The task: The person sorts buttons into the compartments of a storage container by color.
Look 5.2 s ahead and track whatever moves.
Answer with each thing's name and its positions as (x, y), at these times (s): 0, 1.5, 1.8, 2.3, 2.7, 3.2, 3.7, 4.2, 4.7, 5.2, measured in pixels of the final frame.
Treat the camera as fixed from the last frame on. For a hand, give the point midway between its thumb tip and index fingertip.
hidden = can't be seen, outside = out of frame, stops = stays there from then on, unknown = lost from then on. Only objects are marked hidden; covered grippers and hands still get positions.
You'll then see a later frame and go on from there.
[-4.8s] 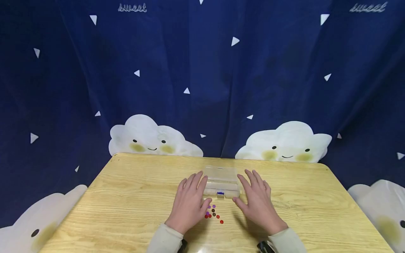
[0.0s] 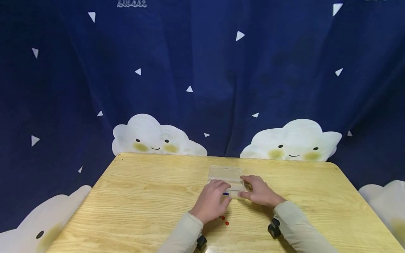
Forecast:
left hand: (232, 191) (200, 200) (198, 200) (202, 201) (203, 201) (202, 203) (202, 206) stops

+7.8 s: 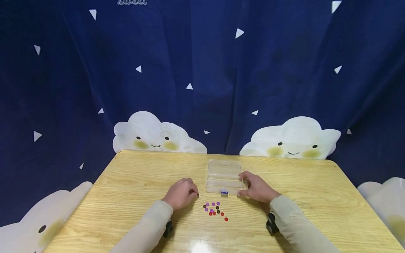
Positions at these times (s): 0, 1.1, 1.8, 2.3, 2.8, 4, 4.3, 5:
dark brown button: (198, 195) (203, 178) (211, 176) (218, 176) (226, 180) (236, 186) (237, 186) (233, 190)
left hand: (199, 195) (204, 178) (212, 176) (218, 176) (226, 179) (237, 185) (237, 185) (234, 184)

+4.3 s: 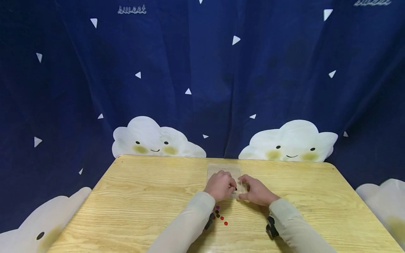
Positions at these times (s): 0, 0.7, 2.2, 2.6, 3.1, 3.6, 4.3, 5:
left hand: (236, 188) (233, 187) (207, 200) (207, 210) stops

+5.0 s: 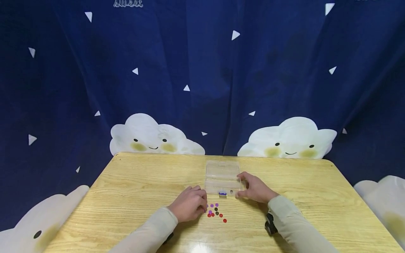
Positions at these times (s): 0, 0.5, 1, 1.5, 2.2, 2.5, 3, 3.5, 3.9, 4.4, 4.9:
purple button: (206, 211) (202, 204) (196, 193) (194, 188) (192, 183) (194, 179) (202, 175) (209, 175) (217, 176) (222, 177) (221, 179)
left hand: (207, 211) (204, 203) (198, 191) (196, 188) (194, 182) (196, 179) (204, 175) (211, 174) (219, 175) (223, 176) (223, 178)

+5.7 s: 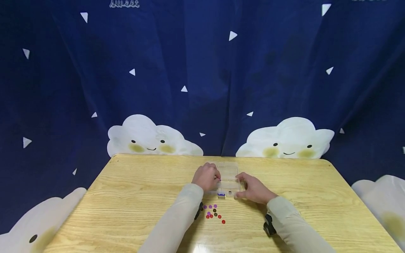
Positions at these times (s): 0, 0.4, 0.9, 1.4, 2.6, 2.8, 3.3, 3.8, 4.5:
left hand: (221, 180) (221, 180) (219, 179) (216, 184) (218, 211) (219, 213) (222, 216) stops

